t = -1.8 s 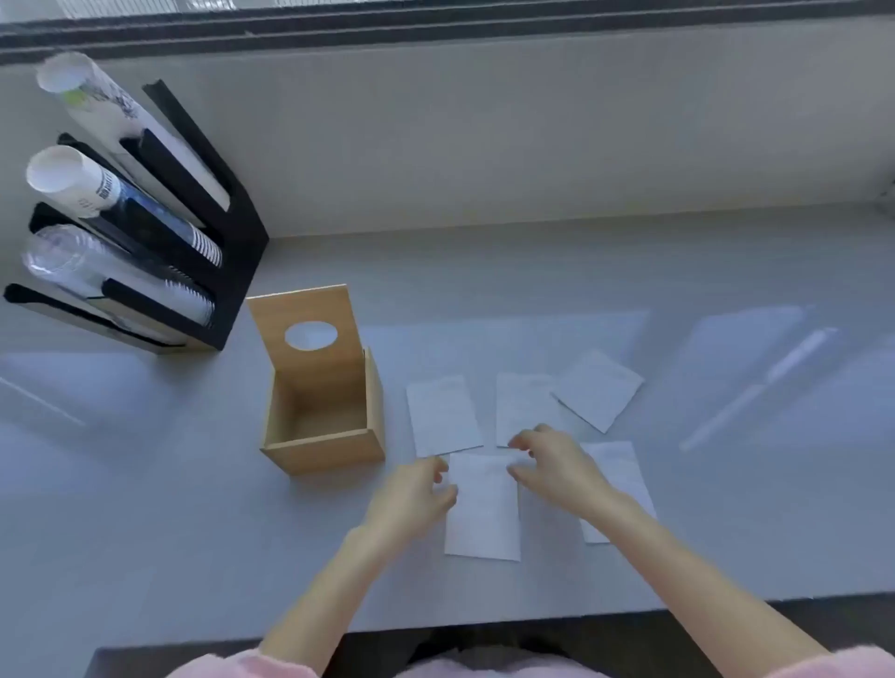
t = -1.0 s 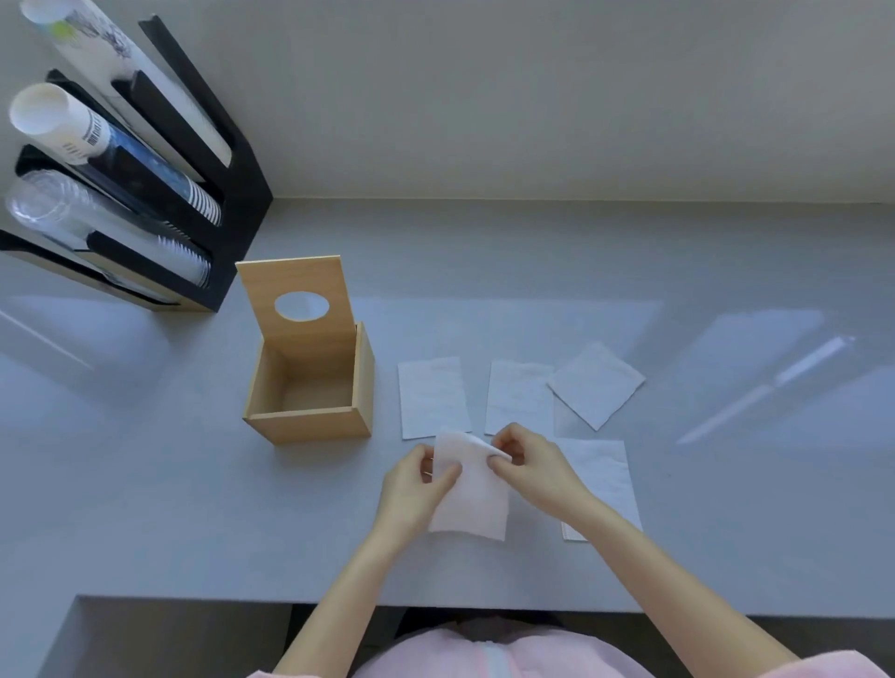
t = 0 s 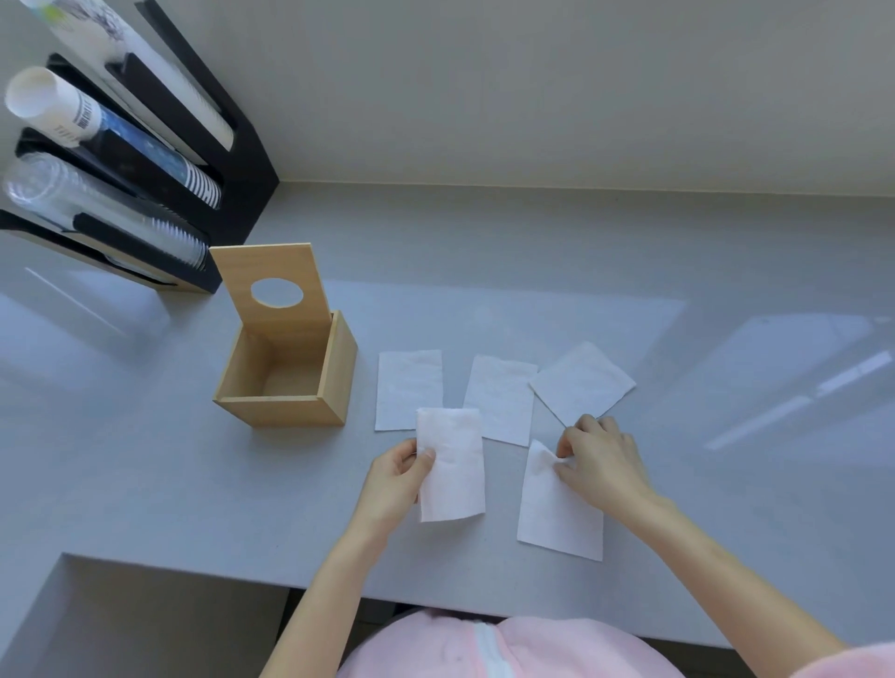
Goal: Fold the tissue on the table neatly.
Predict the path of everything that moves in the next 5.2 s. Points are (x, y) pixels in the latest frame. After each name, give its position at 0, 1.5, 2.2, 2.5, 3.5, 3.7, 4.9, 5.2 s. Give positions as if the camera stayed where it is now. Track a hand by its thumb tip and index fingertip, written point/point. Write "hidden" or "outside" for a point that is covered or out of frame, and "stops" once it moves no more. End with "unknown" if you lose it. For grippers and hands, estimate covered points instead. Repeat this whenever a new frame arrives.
white folded tissue: (562, 503) (488, 455) (440, 435) (434, 434) (426, 429) (427, 441) hidden hidden
white folded tissue: (501, 398) (501, 398) (501, 398) (500, 400) (489, 422) (479, 431) (465, 444) (469, 434)
left hand: (433, 444)/(449, 442) (464, 426)/(491, 439) (418, 425)/(439, 419) (412, 424)/(432, 418) (415, 412)/(437, 415) (426, 417)/(447, 421) (448, 423)/(468, 425) (451, 422)/(467, 421)
right hand: (559, 446)/(558, 439) (483, 412)/(478, 402) (506, 369)/(511, 341) (517, 367)/(508, 360) (495, 408)/(487, 407) (485, 421)/(473, 419) (469, 416)/(464, 407) (504, 381)/(497, 374)

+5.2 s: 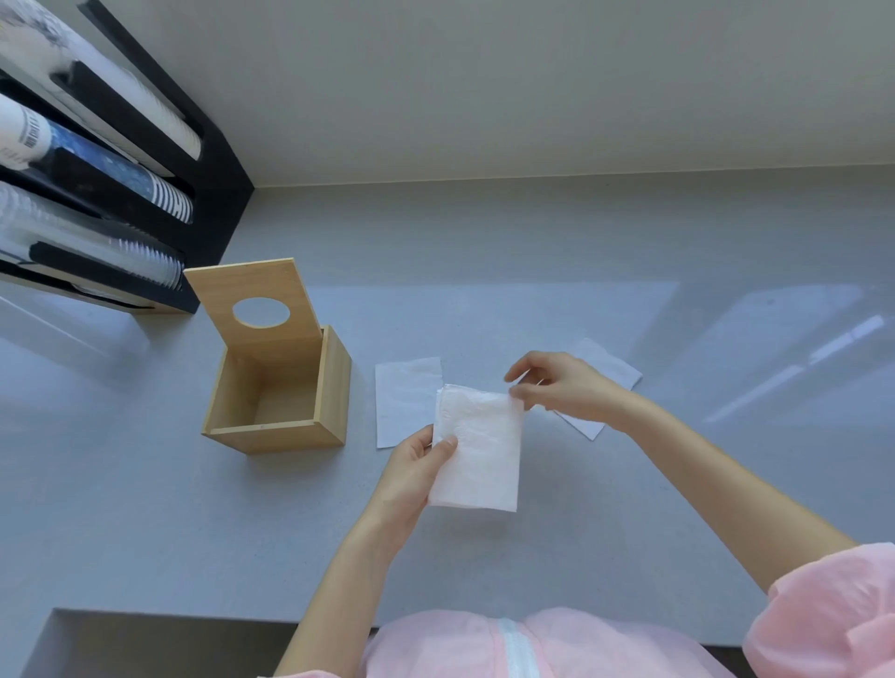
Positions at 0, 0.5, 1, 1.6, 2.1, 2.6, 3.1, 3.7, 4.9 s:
white folded tissue: (478, 449) (514, 423) (506, 430) (469, 443) hidden hidden hidden hidden hidden
white folded tissue: (598, 377) (598, 377) (581, 384) (559, 447) (495, 453) (466, 468) (361, 494) (296, 493) hidden
white folded tissue: (407, 401) (407, 401) (407, 401) (407, 401) (407, 401) (407, 401) (407, 401) (407, 401) (374, 479)
left hand: (458, 436)/(474, 433) (468, 424)/(487, 418) (462, 424)/(482, 416) (451, 429)/(472, 419) (457, 421)/(488, 424) (453, 442)/(468, 435) (381, 466)/(394, 457) (351, 468)/(365, 462) (364, 450)/(385, 447)
right hand: (510, 387)/(502, 380) (598, 379)/(619, 355) (596, 381)/(602, 378) (542, 428)/(536, 415) (498, 426)/(492, 426) (481, 434)/(481, 436) (438, 396)/(435, 399) (412, 395)/(418, 348) (383, 446)/(373, 448)

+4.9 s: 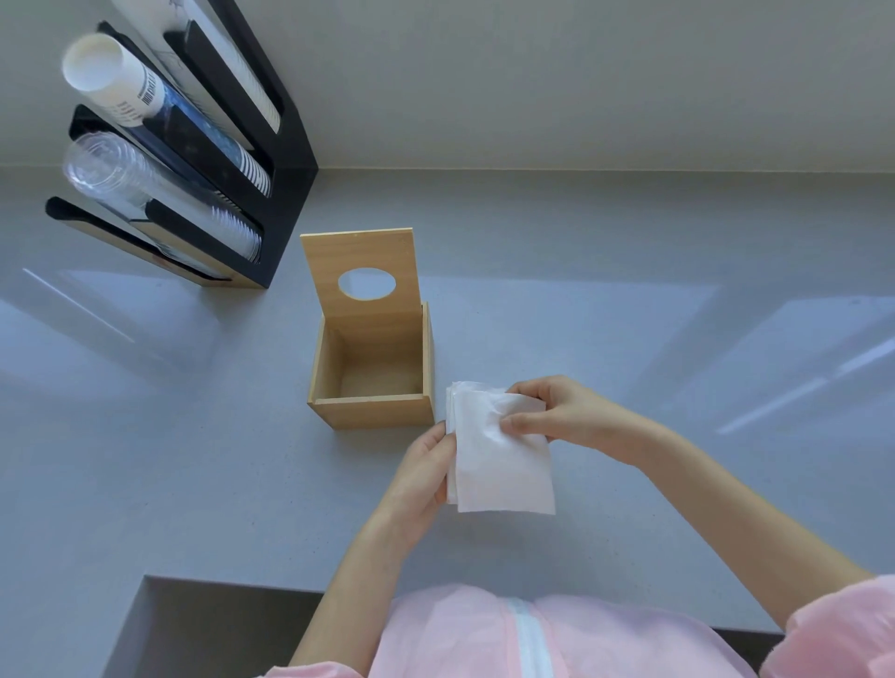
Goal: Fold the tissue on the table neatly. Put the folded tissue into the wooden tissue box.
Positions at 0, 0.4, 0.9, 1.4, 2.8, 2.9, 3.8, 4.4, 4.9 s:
white folded tissue: (503, 452) (501, 443) (503, 447) (509, 444) (436, 409) (407, 395) (369, 357) (375, 368) (375, 374)
left hand: (481, 425)/(497, 423) (464, 415)/(497, 419) (480, 433)/(492, 423) (488, 429)/(500, 419) (374, 401)/(379, 395) (351, 387)/(352, 384) (328, 333)/(343, 330) (328, 357)/(339, 371) (349, 356)/(335, 379)
right hand: (502, 421)/(496, 421) (509, 408)/(500, 407) (507, 410)/(493, 408) (516, 404)/(508, 396) (477, 396)/(458, 386) (452, 383)/(433, 376) (413, 334)/(410, 338) (409, 351)/(398, 361) (391, 351)/(394, 366)

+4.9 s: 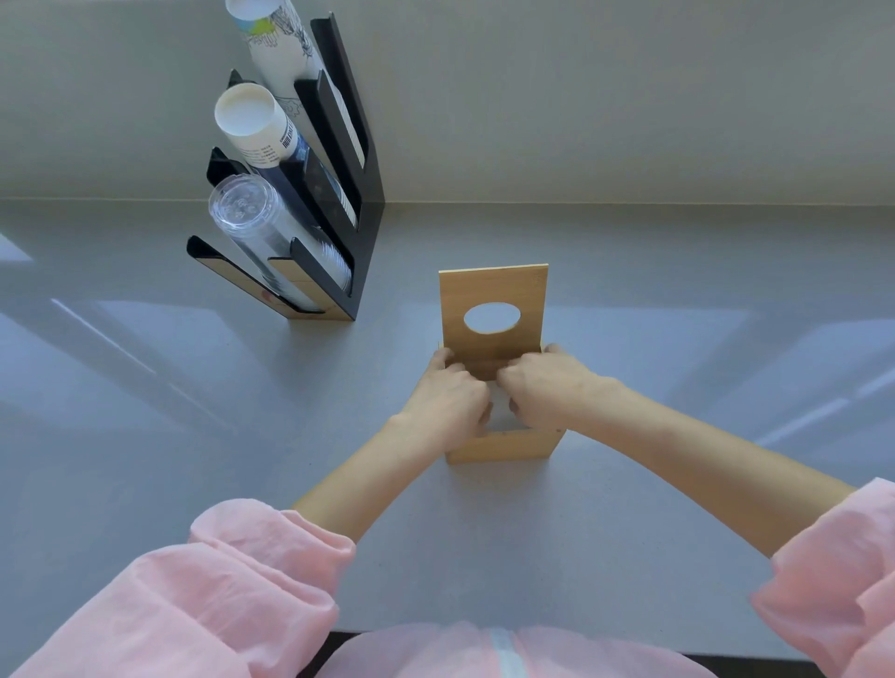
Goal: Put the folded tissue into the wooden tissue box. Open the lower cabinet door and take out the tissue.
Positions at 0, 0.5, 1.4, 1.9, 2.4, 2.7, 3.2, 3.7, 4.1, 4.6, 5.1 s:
white cabinet door: hidden hidden hidden (493, 668) (493, 668) (493, 668) (493, 668) (466, 654) outside outside outside
left hand: (477, 390)/(459, 412) (494, 405)/(448, 424) (478, 454)/(476, 419) (536, 616)/(524, 543) outside outside/(578, 674) outside/(538, 645) outside/(535, 613) outside/(555, 649) outside outside
right hand: (518, 384)/(525, 399) (519, 437)/(561, 445) (548, 451)/(541, 389) (628, 608)/(616, 527) outside outside outside/(609, 645) outside/(602, 615) outside/(607, 664) outside outside

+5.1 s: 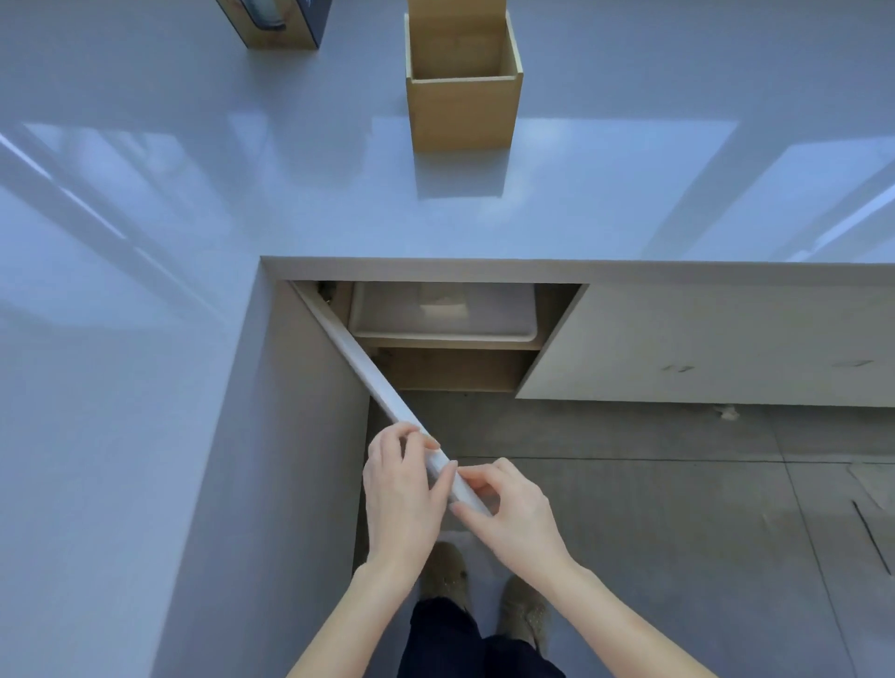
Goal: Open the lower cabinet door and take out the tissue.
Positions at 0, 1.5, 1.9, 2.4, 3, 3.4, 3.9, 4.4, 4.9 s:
white cabinet door: (378, 391) (313, 441) (262, 372) stops
stack of white tissues: (443, 301) (443, 301) (443, 301) (443, 301) (443, 301) (443, 301) (439, 295) (440, 295) (425, 316)
left hand: (445, 460)/(424, 428) (344, 565)/(297, 500) (375, 427)/(334, 369) (418, 378)/(389, 331) (424, 351)/(400, 319) (420, 309)/(408, 296) (429, 291)/(422, 297) (434, 306)/(431, 306) (422, 336)/(425, 330)
right hand: (450, 499)/(448, 471) (396, 488)/(403, 433) (424, 431)/(431, 376) (457, 401)/(459, 345) (465, 343)/(470, 305) (467, 306)/(476, 292) (450, 292)/(465, 293) (447, 302)/(454, 302) (440, 329)/(438, 326)

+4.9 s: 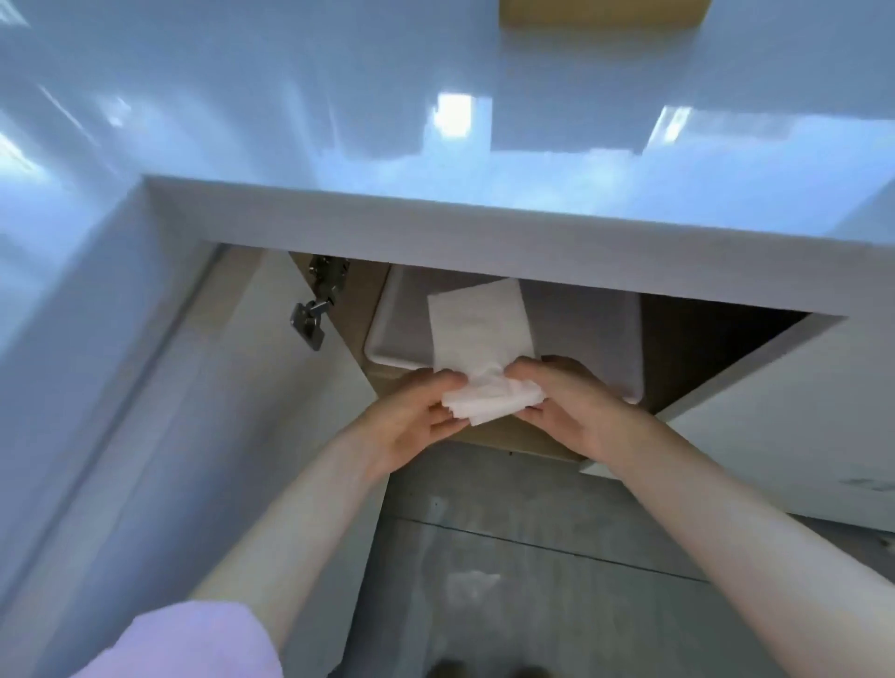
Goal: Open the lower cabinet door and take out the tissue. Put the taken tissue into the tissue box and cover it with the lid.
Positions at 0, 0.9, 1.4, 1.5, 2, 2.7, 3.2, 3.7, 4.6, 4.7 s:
stack of white tissues: (482, 347) hidden hidden hidden hidden hidden hidden outside outside outside
right hand: (499, 372)/(498, 366) (795, 533)/(681, 427) unknown

